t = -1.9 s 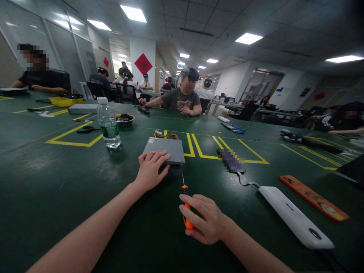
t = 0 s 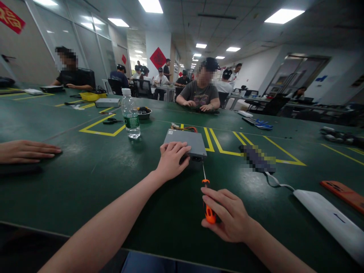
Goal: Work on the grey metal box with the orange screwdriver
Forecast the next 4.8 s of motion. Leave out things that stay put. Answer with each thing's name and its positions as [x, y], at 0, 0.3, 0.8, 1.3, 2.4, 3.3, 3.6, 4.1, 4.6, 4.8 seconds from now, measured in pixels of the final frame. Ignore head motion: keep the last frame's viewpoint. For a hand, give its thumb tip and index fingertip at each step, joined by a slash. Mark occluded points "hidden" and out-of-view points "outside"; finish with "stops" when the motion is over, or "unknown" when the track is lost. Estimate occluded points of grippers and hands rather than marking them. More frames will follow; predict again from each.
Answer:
orange and black screwdriver: [207, 192] [209, 195] [202, 191] [196, 191] [195, 192] stops
right hand: [205, 220]/[202, 200] [210, 225]/[210, 204] [203, 218]/[201, 199] [193, 218]/[190, 205] [195, 220]/[192, 204] [196, 221]/[191, 205] [194, 224]/[187, 202] [192, 223]/[186, 203] [191, 221]/[187, 200] [190, 219]/[188, 203]

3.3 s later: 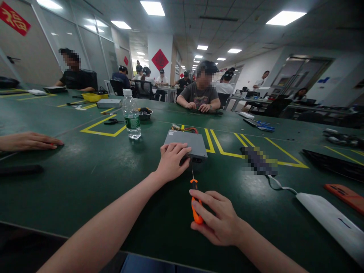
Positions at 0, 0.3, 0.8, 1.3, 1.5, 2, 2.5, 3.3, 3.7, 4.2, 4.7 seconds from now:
orange and black screwdriver: [195, 193] [193, 193] [192, 192] [193, 192] [193, 193] [193, 193] [207, 195] stops
right hand: [196, 224]/[191, 208] [194, 227]/[187, 204] [192, 226]/[186, 205] [191, 224]/[187, 202] [190, 222]/[188, 205] [192, 226]/[187, 203] [207, 224]/[206, 204] [203, 219]/[203, 207] [204, 226]/[197, 207] [203, 225]/[203, 208] [201, 224]/[202, 204]

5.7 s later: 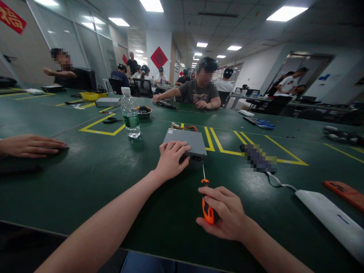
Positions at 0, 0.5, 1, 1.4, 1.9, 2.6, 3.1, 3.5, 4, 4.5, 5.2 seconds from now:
orange and black screwdriver: [206, 192] [204, 191] [204, 191] [204, 191] [204, 191] [206, 192] [207, 192] [207, 191] [205, 191] [206, 192] [198, 190]
right hand: [199, 220]/[203, 203] [198, 220]/[202, 204] [200, 218]/[199, 204] [199, 220]/[195, 203] [200, 219]/[195, 203] [197, 225]/[200, 203] [199, 223]/[200, 205] [202, 224]/[200, 201] [200, 226]/[199, 202] [206, 225]/[206, 207] [195, 222]/[194, 201]

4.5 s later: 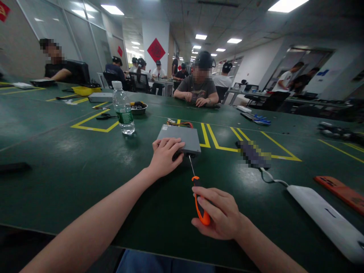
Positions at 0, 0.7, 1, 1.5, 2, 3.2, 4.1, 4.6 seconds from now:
orange and black screwdriver: [198, 190] [190, 187] [187, 187] stops
right hand: [196, 222]/[197, 205] [186, 219]/[185, 199] [182, 218]/[183, 202] [181, 217]/[180, 204] [183, 218]/[179, 205] [180, 220]/[178, 201] [181, 221]/[182, 201] [181, 220]/[180, 199]

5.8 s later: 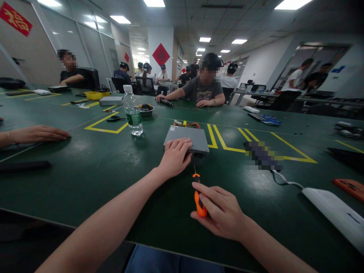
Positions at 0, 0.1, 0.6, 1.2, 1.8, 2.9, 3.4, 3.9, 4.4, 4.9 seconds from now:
orange and black screwdriver: [198, 187] [197, 187] [197, 188] [209, 190] [218, 187] [211, 188] stops
right hand: [195, 214]/[196, 203] [193, 215]/[197, 203] [193, 216]/[195, 200] [209, 216]/[205, 196] [219, 207]/[214, 194] [207, 216]/[209, 199] [207, 217]/[206, 199] [209, 217]/[204, 197] [214, 216]/[206, 197] [211, 215]/[206, 197]

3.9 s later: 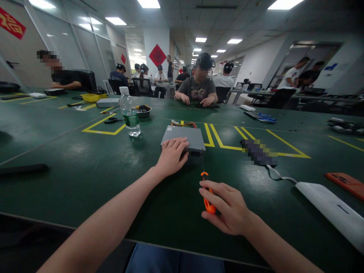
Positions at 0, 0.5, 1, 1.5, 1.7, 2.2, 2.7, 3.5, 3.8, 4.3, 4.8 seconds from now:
orange and black screwdriver: [206, 184] [209, 183] [207, 184] [203, 184] [202, 185] [204, 185] [203, 185] [197, 186] [196, 184] stops
right hand: [205, 212]/[200, 193] [209, 211]/[202, 193] [207, 210]/[201, 193] [203, 213]/[195, 194] [199, 212]/[199, 199] [198, 212]/[201, 198] [198, 215]/[200, 197] [195, 215]/[194, 197] [194, 213]/[192, 195] [191, 214]/[191, 196] [191, 215]/[191, 199]

